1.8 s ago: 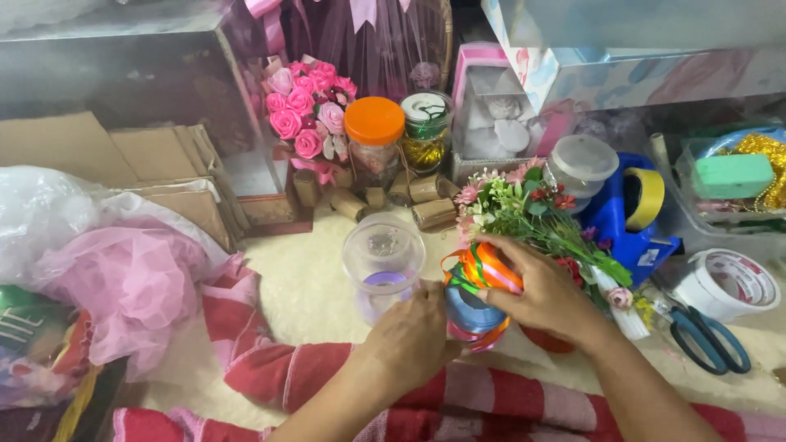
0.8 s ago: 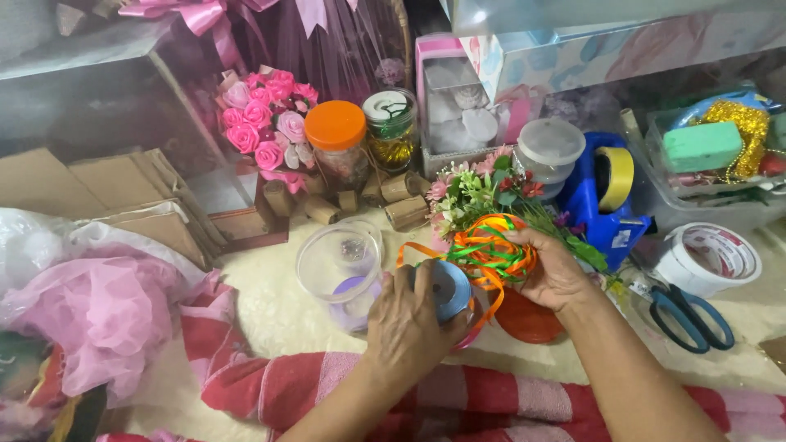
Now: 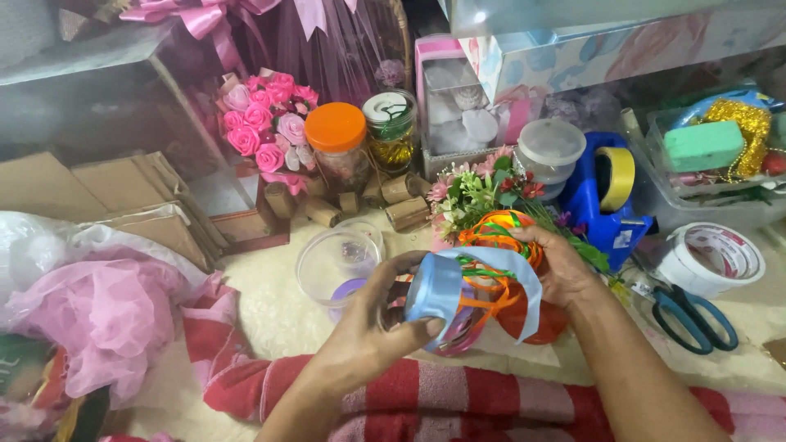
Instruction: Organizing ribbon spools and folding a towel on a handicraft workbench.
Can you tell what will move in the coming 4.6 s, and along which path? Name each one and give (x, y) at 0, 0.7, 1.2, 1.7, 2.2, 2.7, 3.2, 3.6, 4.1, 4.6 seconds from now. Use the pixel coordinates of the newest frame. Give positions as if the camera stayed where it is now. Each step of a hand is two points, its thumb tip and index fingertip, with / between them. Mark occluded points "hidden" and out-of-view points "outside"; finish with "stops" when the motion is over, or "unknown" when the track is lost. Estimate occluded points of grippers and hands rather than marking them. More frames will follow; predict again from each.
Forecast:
light blue ribbon spool: (434, 298) (412, 319) (451, 347) (439, 320) (430, 318) (418, 300) (407, 285) (398, 282) (316, 259) (314, 265)
orange and green ribbon bundle: (501, 246) (487, 278) (489, 288) (490, 299) stops
left hand: (439, 323)/(432, 263) (407, 364)/(423, 270) (451, 396)/(454, 290) (454, 363)/(439, 277) (433, 341)/(447, 268) (408, 288)/(419, 260) (431, 334)/(407, 244) (427, 329)/(386, 235) (342, 291)/(310, 223) (320, 307)/(326, 231)
right hand: (509, 232)/(493, 234) (478, 302)/(470, 242) (460, 275)/(437, 266) (472, 307)/(456, 292) (447, 345)/(437, 299) (445, 347)/(440, 291) (431, 337)/(430, 274) (430, 345)/(431, 282) (410, 354)/(392, 318) (422, 356)/(395, 324)

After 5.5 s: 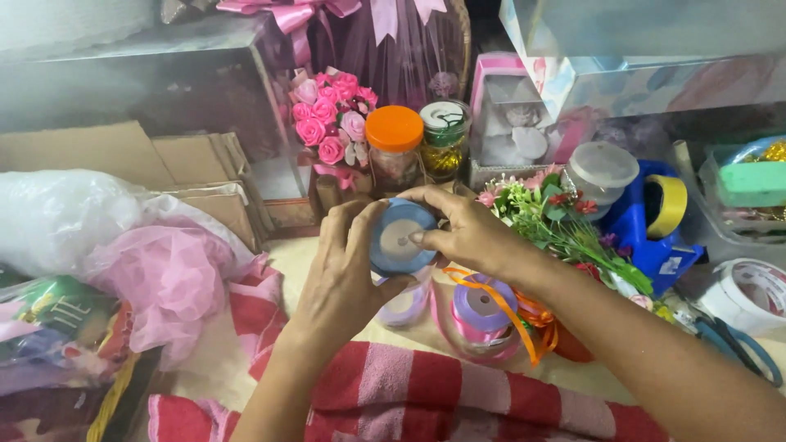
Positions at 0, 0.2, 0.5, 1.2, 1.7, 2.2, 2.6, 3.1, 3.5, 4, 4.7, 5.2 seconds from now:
light blue ribbon spool: (402, 236) (403, 246) (405, 256) (412, 281) (417, 298) (414, 305) (394, 288) (394, 288) (394, 288) (394, 288) hidden hidden
thin purple ribbon spool: (484, 302) (484, 302) (484, 302) (484, 302) (484, 302) (484, 302) (484, 302) (485, 301) (507, 275) (457, 234) (403, 293) (397, 282)
tall clear plastic container: (403, 276) (402, 281) (401, 278) (422, 294) (423, 296) (419, 295) (400, 279) (400, 274) (399, 274) (400, 278) (397, 281) (405, 276)
left hand: (412, 278)/(383, 203) (400, 285)/(385, 215) (395, 297)/(382, 226) (409, 328)/(402, 238) (412, 332)/(407, 242) (406, 327)/(399, 241) (387, 312)/(377, 232) (390, 311)/(375, 229) (390, 310)/(375, 229) (389, 314)/(382, 232) (385, 311)/(380, 231) (395, 314)/(387, 234)
right hand: (412, 240)/(393, 203) (414, 248)/(396, 214) (424, 268)/(403, 251) (406, 291)/(412, 300) (421, 290)/(429, 300) (419, 285)/(426, 292) (416, 246)/(418, 253) (497, 335)/(489, 292) (534, 276)/(518, 266) (482, 229)/(467, 226) (400, 271)/(404, 278) (482, 282)/(462, 274)

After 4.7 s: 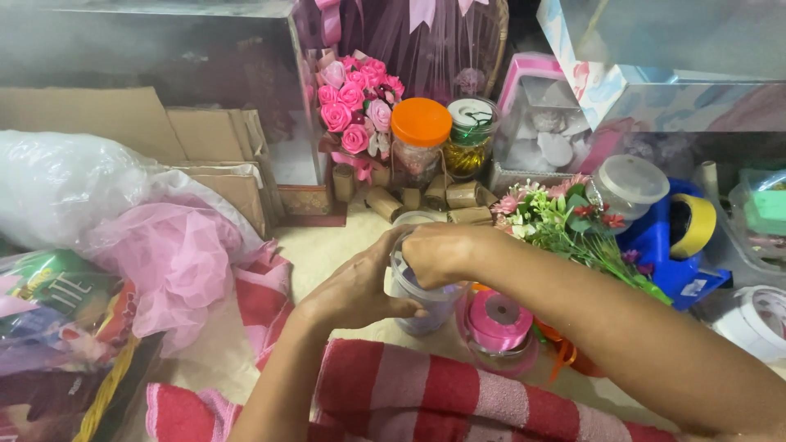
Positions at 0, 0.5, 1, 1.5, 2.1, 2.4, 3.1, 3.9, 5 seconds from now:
pink ribbon spool: (500, 317) (500, 317) (500, 312) (546, 307) (571, 348) (556, 361) (557, 298) (602, 336) (525, 298)
tall clear plastic container: (426, 280) (435, 275) (437, 272) (475, 260) stops
left hand: (412, 310)/(409, 226) (421, 314)/(416, 230) (418, 317)/(410, 221) (498, 333)/(468, 355) (505, 337)/(494, 331) (504, 356)/(509, 318) (491, 297)/(484, 269) (546, 342)/(511, 268) (458, 288)/(458, 248)
right hand: (426, 269)/(429, 277) (523, 289)/(501, 279) (488, 340)/(482, 280) (530, 319)/(515, 278) (578, 373)/(532, 284) (522, 304)/(511, 333) (540, 302)/(527, 278) (533, 330)/(517, 273) (525, 314)/(507, 284)

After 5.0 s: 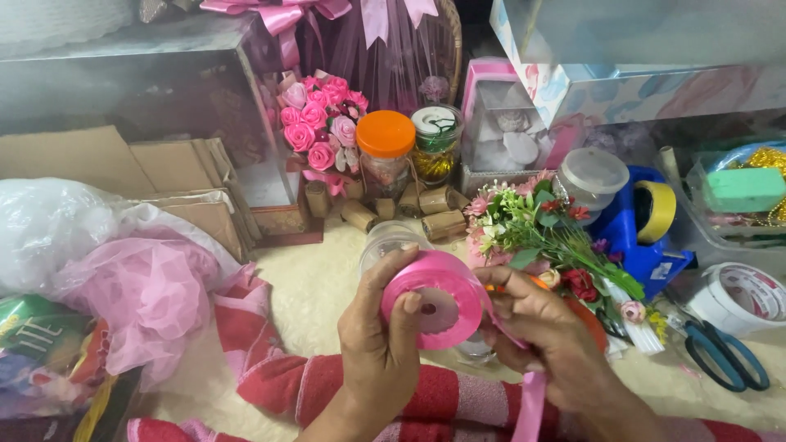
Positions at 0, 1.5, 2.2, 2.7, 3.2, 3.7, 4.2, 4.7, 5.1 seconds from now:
pink ribbon spool: (432, 301) (447, 299) (440, 301) (452, 337) (432, 326) (439, 355) (430, 317) (463, 307) (460, 322)
left hand: (408, 294)/(410, 254) (426, 295)/(432, 253) (412, 301)/(411, 257) (489, 347)/(474, 311) (398, 291)/(425, 282) (467, 348)/(455, 304) (402, 290)/(415, 274) (434, 314)/(437, 281) (438, 309)/(457, 274)
right hand: (487, 312)/(470, 284) (509, 306)/(500, 318) (475, 325)/(446, 304) (465, 342)/(431, 326) (462, 347)/(427, 319) (475, 353)/(431, 338) (482, 335)/(471, 286) (480, 327)/(503, 257) (481, 317)/(480, 245)

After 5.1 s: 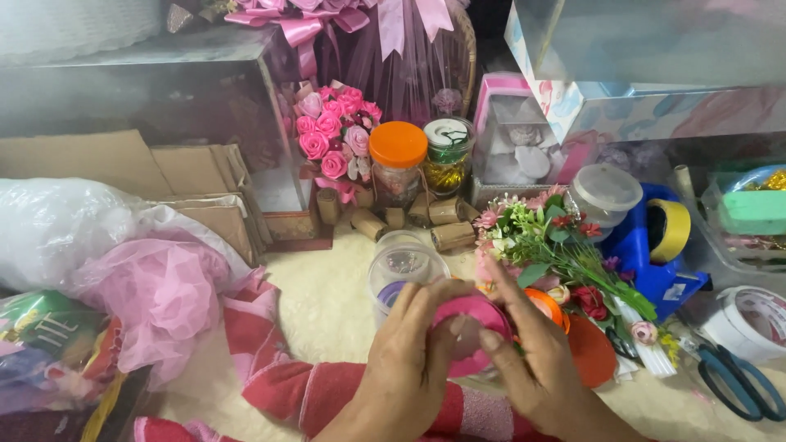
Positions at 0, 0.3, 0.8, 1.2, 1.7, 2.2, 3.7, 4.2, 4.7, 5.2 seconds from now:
pink ribbon spool: (468, 335) (442, 307) (475, 333) (463, 324) (467, 324) (391, 282) (379, 315) stops
thin grey spool with barcode sticker: hidden hidden hidden hidden hidden (466, 343) (466, 343) (468, 331) (484, 323) (462, 267)
tall clear plastic container: (407, 282) (407, 282) (407, 282) (407, 282) (407, 282) (385, 302) (393, 296) stops
left hand: (447, 321)/(467, 287) (426, 300)/(433, 270) (460, 325)/(476, 302) (447, 319)/(464, 292) (432, 304)/(430, 237) (377, 320)/(366, 231) (391, 333)/(375, 247) (398, 335)/(384, 254) (394, 333)/(387, 256) (401, 332)/(378, 239)
right hand: (490, 331)/(490, 258) (477, 332)/(478, 291) (522, 291)/(482, 289) (509, 320)/(477, 317) (523, 333)/(489, 317) (417, 272)/(417, 274) (464, 316)/(482, 315) (472, 360)/(469, 315) (489, 333)/(478, 316) (482, 274)/(468, 259)

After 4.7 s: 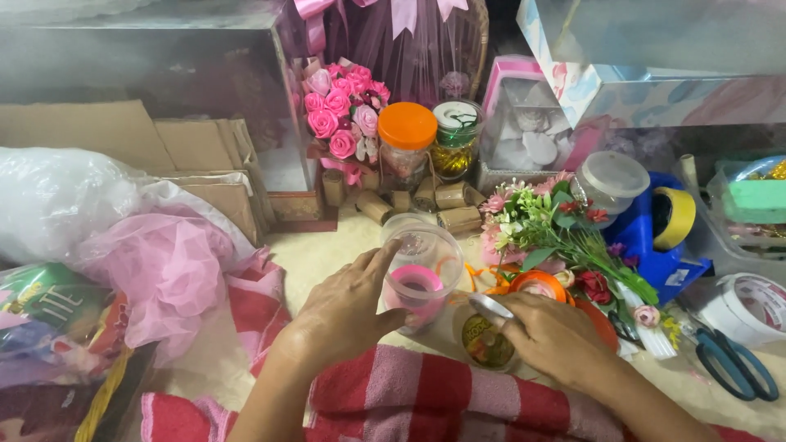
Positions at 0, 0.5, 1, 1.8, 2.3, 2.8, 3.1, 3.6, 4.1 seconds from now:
thin grey spool with barcode sticker: (494, 308) (480, 251) (408, 249) (414, 281) stops
clear spool with yellow-black label: (486, 338) (486, 338) (486, 338) (486, 338) (484, 341) (479, 332) (498, 316) (512, 304) (505, 299)
left hand: (409, 316)/(400, 239) (416, 315)/(392, 222) (408, 312)/(385, 226) (422, 290)/(406, 222) (452, 313)/(447, 272) (455, 308)/(455, 267) (485, 330)/(486, 276) (508, 334)/(493, 267) (491, 323)/(492, 254)
right hand: (500, 318)/(487, 301) (501, 258)/(484, 244) (434, 258)/(441, 268) (479, 252)/(451, 229) (501, 363)/(467, 325) (476, 363)/(469, 310) (504, 340)/(476, 280) (528, 344)/(513, 249) (502, 343)/(515, 257)

